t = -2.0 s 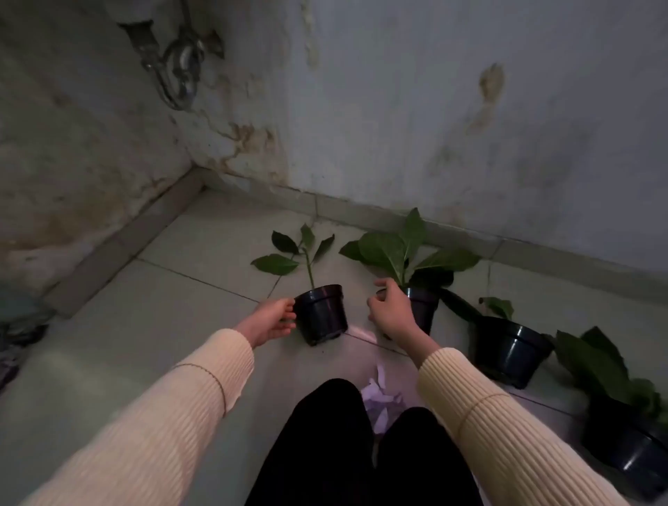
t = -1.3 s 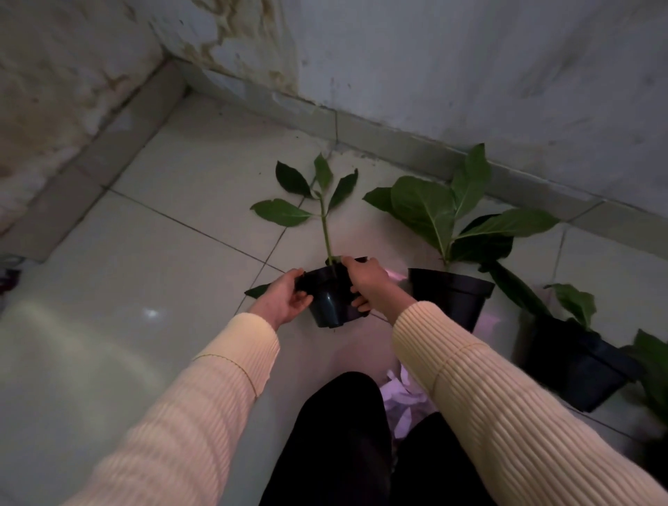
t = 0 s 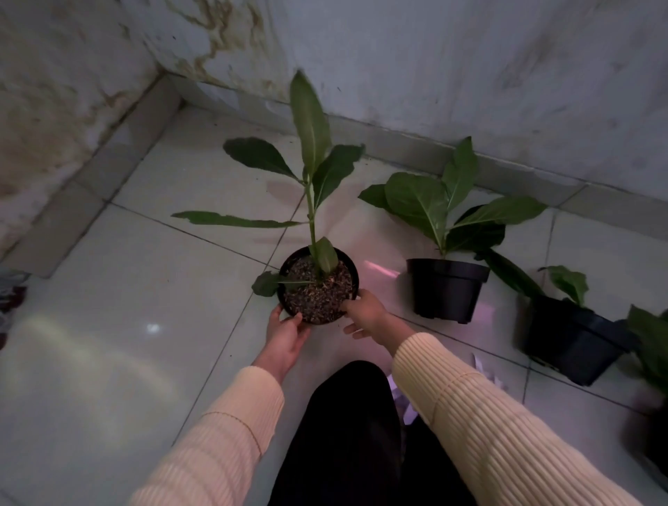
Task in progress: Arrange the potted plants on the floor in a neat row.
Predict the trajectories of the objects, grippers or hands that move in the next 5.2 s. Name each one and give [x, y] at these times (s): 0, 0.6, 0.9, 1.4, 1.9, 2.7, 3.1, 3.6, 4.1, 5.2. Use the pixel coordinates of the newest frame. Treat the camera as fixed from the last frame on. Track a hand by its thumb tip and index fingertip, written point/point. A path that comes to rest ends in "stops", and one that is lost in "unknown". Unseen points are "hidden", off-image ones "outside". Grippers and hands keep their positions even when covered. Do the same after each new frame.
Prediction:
broad-leaved plant in black pot: [446, 269] [446, 269] [450, 275] [448, 276] [447, 289] [440, 276] [442, 276] stops
left hand: [302, 317]/[287, 301] [360, 284]/[337, 273] [417, 265]/[414, 276] [430, 258]/[426, 273] [421, 293]/[422, 294] [407, 304]/[407, 289] [414, 301]/[415, 295] [530, 325]/[515, 318] [594, 320]/[581, 309] [558, 317]/[551, 330]
right hand: [341, 301]/[345, 295] [439, 266]/[435, 258] [495, 262]/[502, 268] [476, 257]/[473, 282] [474, 291]/[472, 301] [457, 308]/[474, 295] [462, 314]/[479, 302] [604, 346]/[629, 339] [621, 333]/[618, 323] [558, 372]/[574, 362]

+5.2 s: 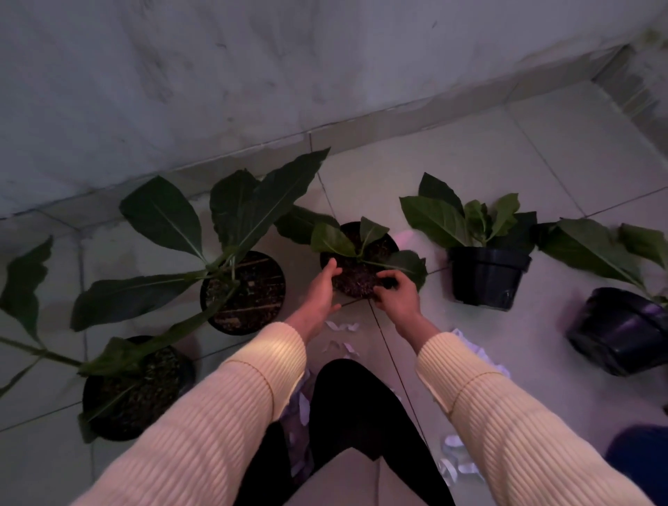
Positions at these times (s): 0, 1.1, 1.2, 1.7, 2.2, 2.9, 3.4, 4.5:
bushy leafy plant in black pot: [487, 261] [487, 261] [487, 261] [487, 261] [487, 261] [488, 277] [483, 260] [478, 262]
left hand: [333, 259]/[344, 268] [515, 350]/[490, 358] [566, 355]/[531, 369] [542, 312]/[532, 321] [491, 260]/[490, 274] [486, 253]/[478, 258] [462, 260]/[464, 264] [576, 306]/[578, 303]
right hand: [372, 292]/[373, 278] [632, 371]/[619, 350] outside/[665, 367] outside [566, 303]/[559, 288] [537, 269]/[536, 280] [509, 286]/[513, 288] outside

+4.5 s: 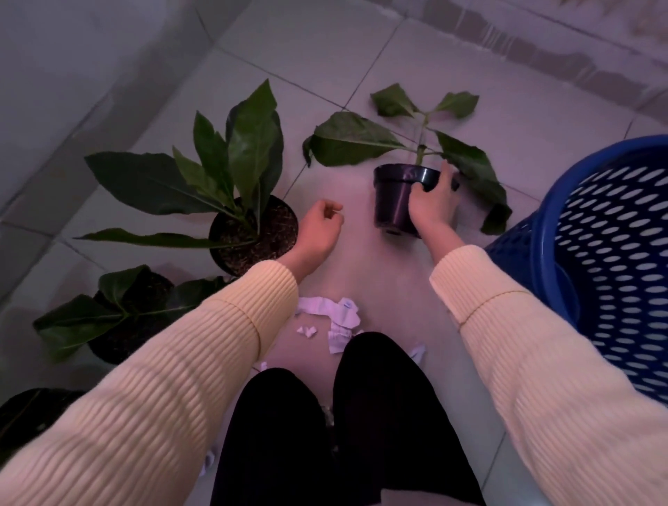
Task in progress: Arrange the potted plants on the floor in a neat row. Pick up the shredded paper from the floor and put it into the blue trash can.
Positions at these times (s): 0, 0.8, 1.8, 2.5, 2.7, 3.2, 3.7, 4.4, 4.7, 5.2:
sparse droopy-leaved plant in black pot: [410, 190] [391, 206] [395, 213] stops
bunch of large white paper scraps: [334, 317] [334, 317] [334, 317] [334, 317] [334, 317] [334, 317] [351, 338] [366, 355] [371, 370] [399, 332]
left hand: [338, 216]/[342, 210] [362, 212]/[349, 212] [331, 249]/[329, 245] [293, 342]/[292, 353] [307, 345]/[301, 349] [334, 335]/[322, 324] [333, 362]/[317, 301] [350, 378]/[355, 331] [371, 393]/[366, 367] [392, 373]/[386, 351]
right hand: [421, 183]/[446, 161] [396, 218]/[400, 220] [410, 259]/[412, 240] [433, 301]/[433, 262] [421, 311]/[419, 282] [424, 357]/[434, 332] [388, 401]/[426, 349] [360, 408]/[385, 355] [373, 390]/[378, 367] [393, 360]/[399, 347]

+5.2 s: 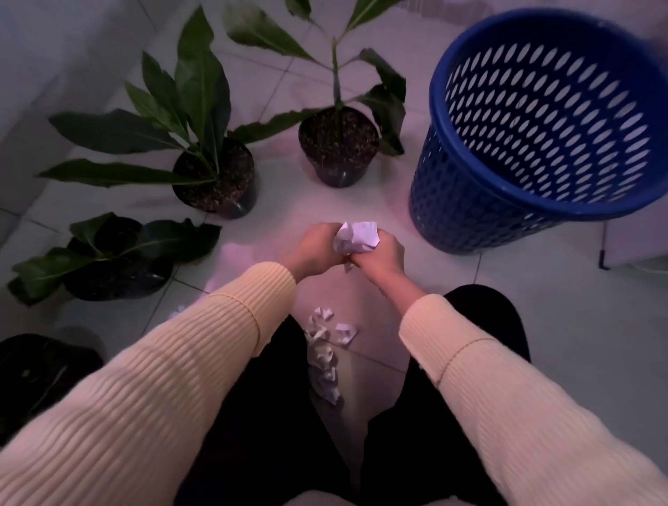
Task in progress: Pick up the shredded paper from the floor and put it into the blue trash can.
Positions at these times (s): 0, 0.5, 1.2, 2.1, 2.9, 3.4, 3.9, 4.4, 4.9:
bunch of large white paper scraps: [356, 239] [452, 71] [541, 163] hidden hidden hidden hidden hidden hidden
bunch of small white paper shreds: [327, 353] [327, 353] [327, 353] [327, 353] [327, 353] [315, 365] [309, 358] [317, 354] [306, 322]
left hand: [350, 260]/[343, 246] [446, 92]/[430, 90] [520, 151]/[528, 92] [365, 182]/[351, 135] [245, 375]/[215, 355] [330, 417]/[275, 364] [317, 366]/[290, 335] [311, 359]/[312, 355] [302, 329]/[303, 331]
right hand: [351, 252]/[356, 244] [447, 85]/[451, 66] [563, 143]/[567, 142] [431, 126]/[421, 123] [294, 303]/[302, 293] [331, 341]/[335, 305] [316, 368]/[304, 330] [321, 353]/[317, 346] [302, 323]/[310, 327]

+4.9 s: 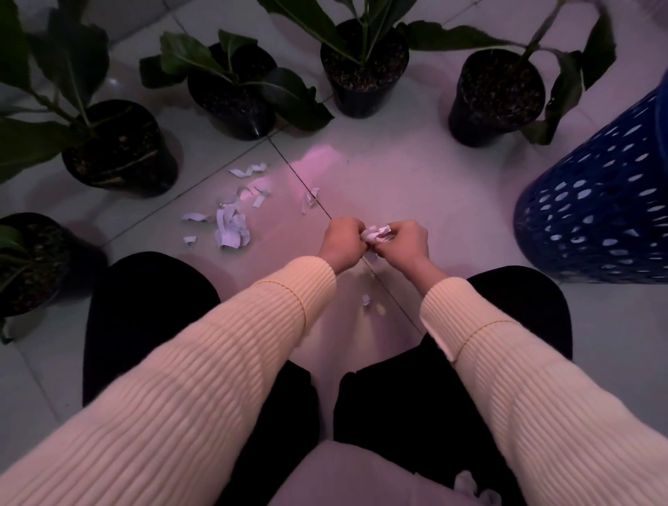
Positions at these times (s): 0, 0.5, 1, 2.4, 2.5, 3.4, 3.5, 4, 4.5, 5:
bunch of small white paper shreds: [376, 235] [522, 80] outside hidden hidden hidden hidden hidden hidden hidden
bunch of white paper strips: [233, 219] [233, 219] [233, 219] [233, 219] [233, 219] [233, 219] [233, 219] [233, 219] [242, 191] [244, 192]
left hand: [363, 242]/[362, 245] [490, 95]/[494, 95] outside [444, 164]/[454, 125] [409, 187]/[415, 151] [267, 253]/[237, 235] [257, 255]/[221, 233] [234, 254]/[168, 226] [266, 221]/[213, 179] [265, 219]/[238, 177]
right hand: [368, 236]/[373, 243] [513, 77]/[525, 75] outside [507, 162]/[545, 112] [455, 193]/[480, 158] [349, 291]/[338, 287] [337, 275]/[328, 272] [318, 220]/[325, 201] [270, 209]/[268, 157] [252, 217]/[245, 180]

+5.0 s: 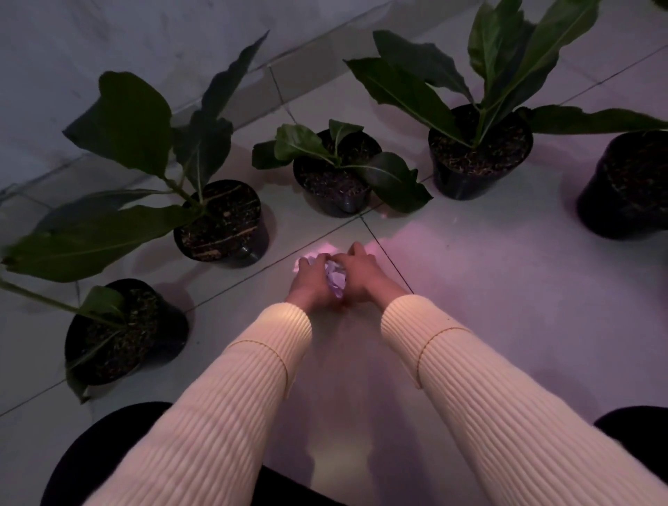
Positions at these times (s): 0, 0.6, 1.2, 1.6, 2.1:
bunch of white paper strips: [334, 275] [303, 308] [316, 336] [374, 353] [486, 221]
left hand: [349, 303]/[325, 253] [310, 310]/[303, 295] [324, 332]/[312, 304] [378, 338]/[369, 335] [452, 224]/[423, 209]
right hand: [336, 298]/[332, 256] [318, 316]/[313, 302] [326, 334]/[329, 341] [381, 354]/[383, 347] [445, 237]/[448, 226]

